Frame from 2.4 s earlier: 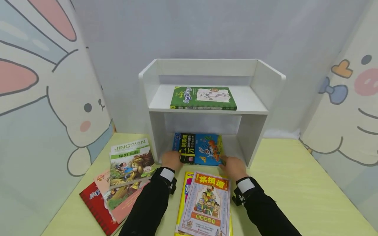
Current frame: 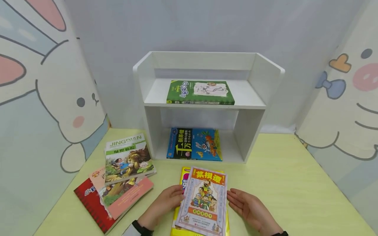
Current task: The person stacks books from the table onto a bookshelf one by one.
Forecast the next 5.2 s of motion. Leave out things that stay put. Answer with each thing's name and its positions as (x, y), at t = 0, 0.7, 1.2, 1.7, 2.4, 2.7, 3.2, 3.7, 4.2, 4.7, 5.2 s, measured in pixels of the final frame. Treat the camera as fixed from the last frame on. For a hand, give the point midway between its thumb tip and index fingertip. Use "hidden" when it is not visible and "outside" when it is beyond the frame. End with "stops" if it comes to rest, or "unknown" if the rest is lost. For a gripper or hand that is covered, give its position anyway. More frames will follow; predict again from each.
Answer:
lavender book with red title banner: (204, 199) (206, 199) (208, 200) (209, 199) (207, 194) (208, 193) (203, 183) (205, 180) (201, 170) (202, 165) (202, 159)
left hand: (187, 190) (188, 187) (189, 187) (189, 187) (192, 180) (192, 179) (188, 171) (191, 177) (190, 167) (191, 161) (191, 156)
right hand: (236, 190) (237, 188) (236, 189) (235, 187) (232, 184) (227, 187) (221, 188) (223, 182) (218, 172) (217, 167) (218, 162)

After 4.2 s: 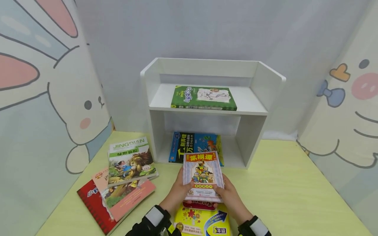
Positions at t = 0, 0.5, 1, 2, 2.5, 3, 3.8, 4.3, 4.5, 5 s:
lavender book with red title banner: (203, 174) (204, 169) (204, 163) (204, 158) (199, 161) stops
left hand: (192, 171) (193, 165) (194, 160) (195, 155) (189, 158) (188, 159) (189, 157) (184, 159) (181, 159) (185, 147)
right hand: (220, 176) (219, 172) (220, 166) (219, 161) (214, 163) (211, 167) (213, 165) (224, 171) (225, 177) (212, 180)

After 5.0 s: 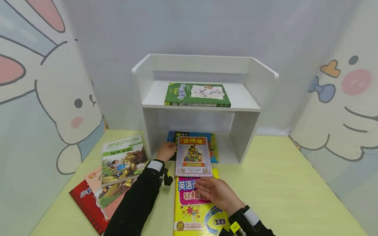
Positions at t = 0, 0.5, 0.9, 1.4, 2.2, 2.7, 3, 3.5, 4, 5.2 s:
lavender book with red title banner: (193, 155) (193, 156) (193, 156) (194, 156) (193, 154) (191, 152) (190, 152) (191, 152) (189, 150) (189, 147)
left hand: (180, 144) (185, 136) (186, 140) (184, 143) (175, 156) (173, 165) (173, 165) (175, 161) (173, 163) (173, 160)
right hand: (207, 177) (198, 177) (196, 175) (202, 172) (217, 168) (221, 162) (223, 159) (215, 162) (213, 162) (212, 159)

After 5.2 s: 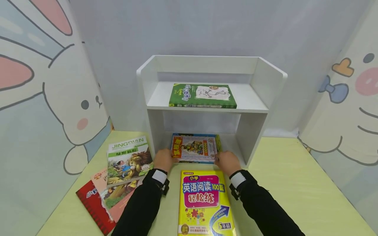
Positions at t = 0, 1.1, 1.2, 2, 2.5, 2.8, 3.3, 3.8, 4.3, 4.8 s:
yellow English reading book: (204, 204) (204, 204) (204, 204) (204, 204) (204, 204) (204, 204) (203, 204) (200, 203) (204, 201) (204, 192)
left hand: (178, 161) (178, 165) (180, 173) (178, 188) (182, 189) (180, 189) (180, 188) (186, 189) (186, 178) (187, 178)
right hand: (217, 160) (232, 168) (236, 174) (240, 189) (238, 190) (240, 190) (240, 193) (235, 192) (226, 197) (223, 196)

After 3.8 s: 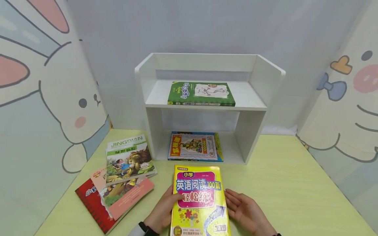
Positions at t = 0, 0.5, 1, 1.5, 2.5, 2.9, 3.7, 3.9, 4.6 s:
yellow English reading book: (198, 201) (203, 199) (203, 190) (200, 178) (197, 164) stops
left hand: (185, 187) (185, 176) (186, 176) (184, 168) (183, 158) (184, 155) (179, 168) (183, 157) (188, 140)
right hand: (234, 190) (225, 194) (222, 193) (218, 179) (213, 168) (213, 166) (224, 193) (215, 197) (202, 195)

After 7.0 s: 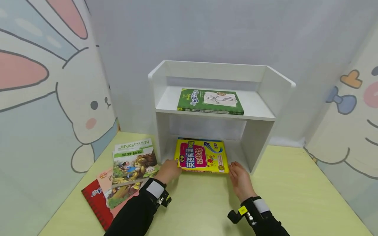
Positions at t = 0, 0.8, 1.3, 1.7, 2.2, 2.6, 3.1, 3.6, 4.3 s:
left hand: (182, 170) (187, 163) (187, 160) (188, 159) (188, 159) (188, 160) (179, 162) (141, 162) (117, 167)
right hand: (238, 164) (225, 166) (224, 164) (225, 163) (225, 164) (225, 165) (220, 157) (189, 166) (168, 174)

